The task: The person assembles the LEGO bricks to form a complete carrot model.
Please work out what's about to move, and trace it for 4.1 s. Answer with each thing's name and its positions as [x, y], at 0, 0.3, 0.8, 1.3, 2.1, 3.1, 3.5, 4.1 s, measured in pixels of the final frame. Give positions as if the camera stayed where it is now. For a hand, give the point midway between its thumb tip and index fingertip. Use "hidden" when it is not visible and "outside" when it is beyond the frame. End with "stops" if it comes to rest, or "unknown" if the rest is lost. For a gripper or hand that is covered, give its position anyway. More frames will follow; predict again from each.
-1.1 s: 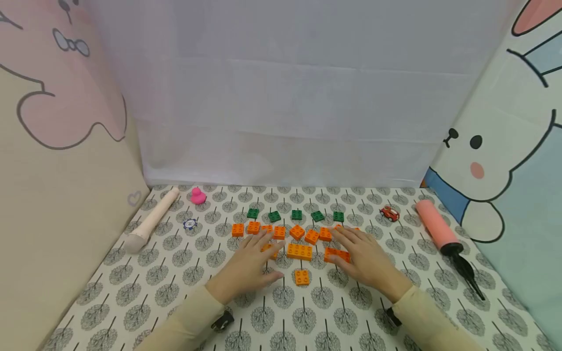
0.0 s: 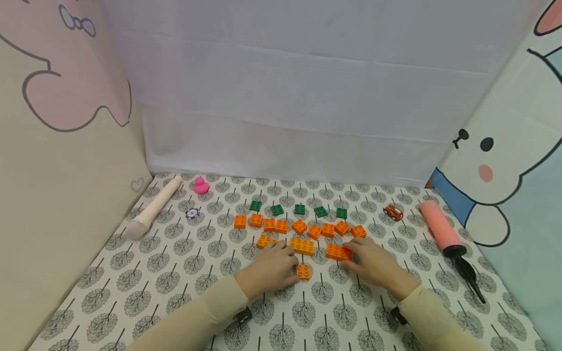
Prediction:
long orange brick: [339, 253] [339, 254] [337, 258] [316, 262] [305, 268] stops
right hand: [340, 255] [342, 256] [340, 259] [319, 264] [307, 270] stops

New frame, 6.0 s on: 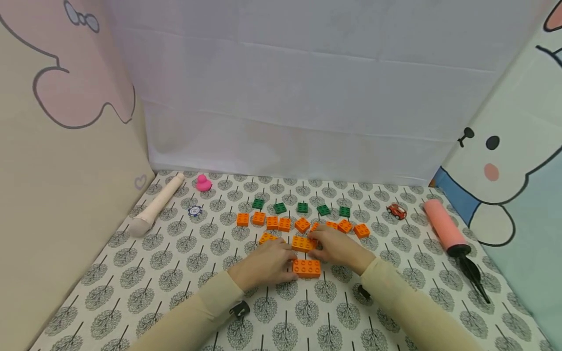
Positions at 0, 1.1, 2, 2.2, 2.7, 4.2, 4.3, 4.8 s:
long yellow-orange brick: [305, 244] [324, 261] stops
left hand: [296, 270] [297, 270] [297, 270] [297, 270] [297, 270] [276, 246] [272, 244] [269, 244]
right hand: [306, 246] [327, 261] [326, 265] stops

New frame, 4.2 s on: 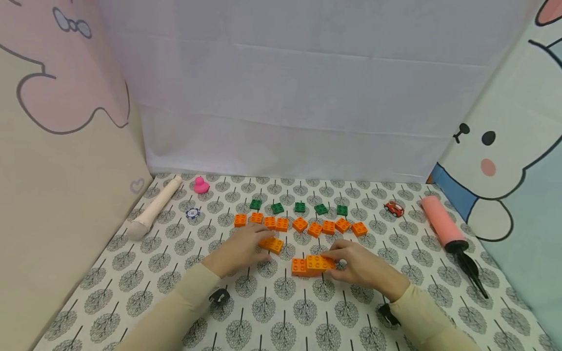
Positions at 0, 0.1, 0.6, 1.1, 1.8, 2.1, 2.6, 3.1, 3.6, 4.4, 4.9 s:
long yellow-orange brick: [271, 245] [271, 245] [270, 245] [275, 248] [290, 260] stops
left hand: [273, 246] [270, 244] [266, 244] [271, 249] [284, 261] stops
right hand: [322, 265] [322, 265] [322, 265] [321, 264] [321, 263] [320, 263] [320, 262] [320, 262] [319, 262] [353, 223] [356, 227]

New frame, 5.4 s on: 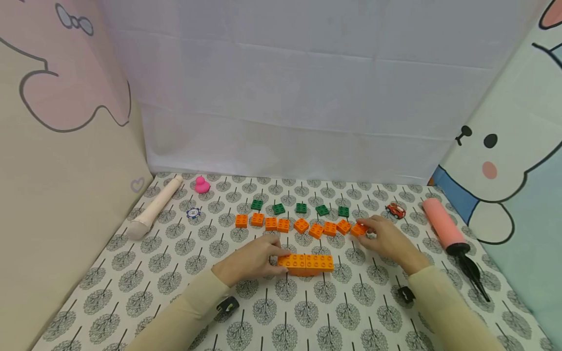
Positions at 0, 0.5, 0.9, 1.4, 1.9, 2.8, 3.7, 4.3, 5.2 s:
small square orange brick: [358, 230] [334, 255] [329, 259] stops
small square orange brick: [343, 226] [343, 226] [343, 226] [343, 226] [343, 226] [343, 226] [343, 226] [344, 225] [314, 250]
right hand: [356, 230] [332, 255] [327, 258] [324, 258] [322, 257] [322, 258] [337, 227] [341, 225] [311, 250]

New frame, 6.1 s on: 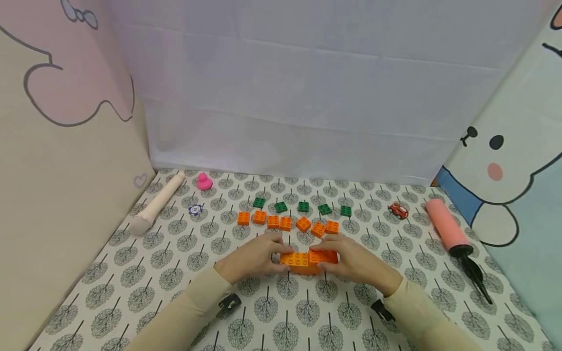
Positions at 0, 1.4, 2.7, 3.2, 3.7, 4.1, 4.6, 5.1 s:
small square orange brick: [332, 227] [332, 227] [331, 220] [302, 244] [301, 254] stops
right hand: [312, 257] [315, 247] [328, 222] [300, 247] [299, 256] stops

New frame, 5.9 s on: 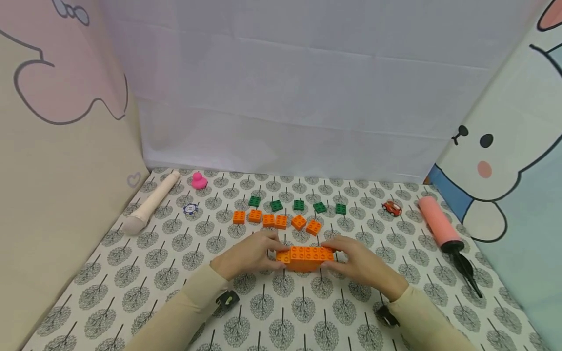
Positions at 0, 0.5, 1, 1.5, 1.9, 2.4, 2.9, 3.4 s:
small square orange brick: [239, 216] [239, 216] [239, 217] [238, 217] [244, 221] [271, 249] [282, 253] [283, 252]
left hand: [287, 259] [286, 259] [261, 225] [244, 218] [248, 222] [275, 250] [285, 253] [286, 253]

